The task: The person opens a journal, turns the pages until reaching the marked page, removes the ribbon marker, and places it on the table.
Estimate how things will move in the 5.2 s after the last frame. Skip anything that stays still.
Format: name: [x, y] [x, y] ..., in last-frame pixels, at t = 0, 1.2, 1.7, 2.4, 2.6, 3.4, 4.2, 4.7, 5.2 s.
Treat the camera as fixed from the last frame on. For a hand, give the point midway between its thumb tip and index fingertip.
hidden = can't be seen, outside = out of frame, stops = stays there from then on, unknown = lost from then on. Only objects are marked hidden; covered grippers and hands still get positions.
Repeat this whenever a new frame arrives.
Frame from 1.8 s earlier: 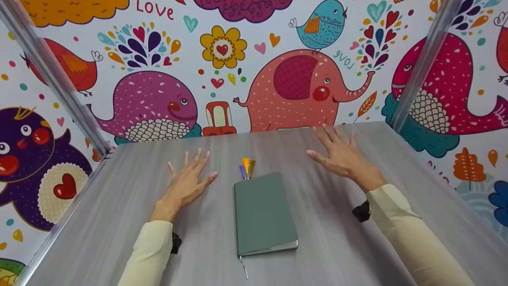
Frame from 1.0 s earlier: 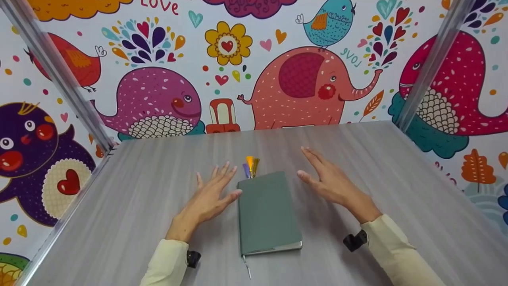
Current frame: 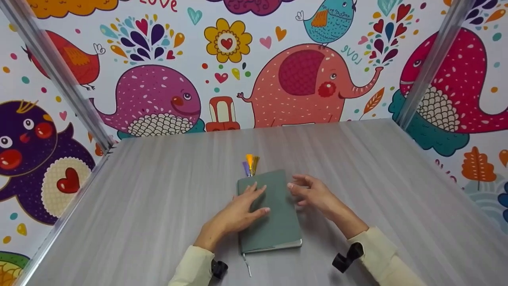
green hardcover journal: [269, 211] [268, 211] [269, 211] [267, 210] [267, 210] [267, 210] [267, 213] [252, 212] [243, 213]
left hand: [267, 202] [276, 217] [277, 217] [284, 220] [284, 218] [272, 219] [245, 217] [225, 216] [208, 214]
right hand: [290, 184] [289, 197] [289, 195] [286, 192] [284, 191] [276, 192] [270, 214] [269, 226] unknown

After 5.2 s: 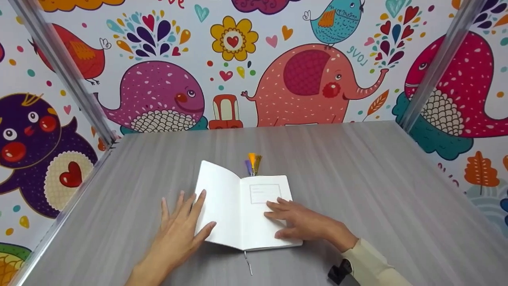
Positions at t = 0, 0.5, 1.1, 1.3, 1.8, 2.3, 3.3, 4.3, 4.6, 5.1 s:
left hand: [211, 211] [219, 224] [229, 221] [237, 220] [247, 218] [248, 216] unknown

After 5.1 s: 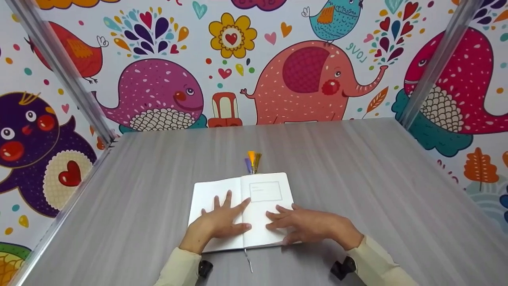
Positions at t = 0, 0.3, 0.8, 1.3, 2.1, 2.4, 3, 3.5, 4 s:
right hand: [274, 239] [275, 236] [283, 228] [286, 197] [288, 198] [288, 198] [285, 193] [274, 186] [255, 187]

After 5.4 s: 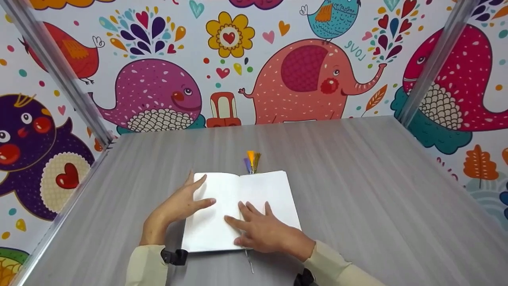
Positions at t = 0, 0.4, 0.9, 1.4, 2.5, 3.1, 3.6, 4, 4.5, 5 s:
left hand: [210, 191] [220, 209] stops
right hand: [228, 233] [229, 235] [231, 235] [248, 231] [272, 237] [276, 233] [282, 207] [286, 197] [284, 195] [279, 194]

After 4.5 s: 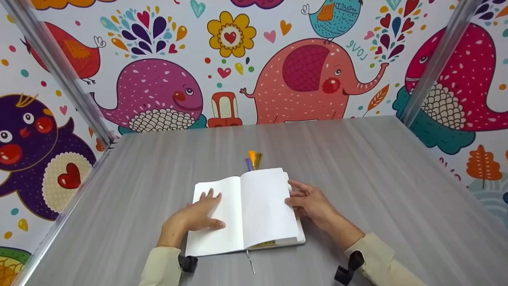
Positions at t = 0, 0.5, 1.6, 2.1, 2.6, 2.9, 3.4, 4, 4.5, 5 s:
right hand: [286, 195] [280, 194] [236, 194] [228, 217] unknown

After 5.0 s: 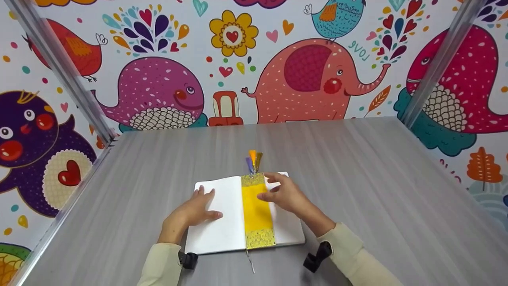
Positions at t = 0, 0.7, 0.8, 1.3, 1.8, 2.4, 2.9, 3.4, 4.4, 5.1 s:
yellow bookmark with patterned ends: [257, 210] [255, 210] [256, 210] [255, 210] [255, 210] [254, 208] [257, 207] [259, 204] [287, 169] [313, 154]
right hand: [260, 189] [263, 199] [264, 199] [262, 203] [259, 207] [260, 209] [262, 203] [265, 197] [295, 162] [322, 150]

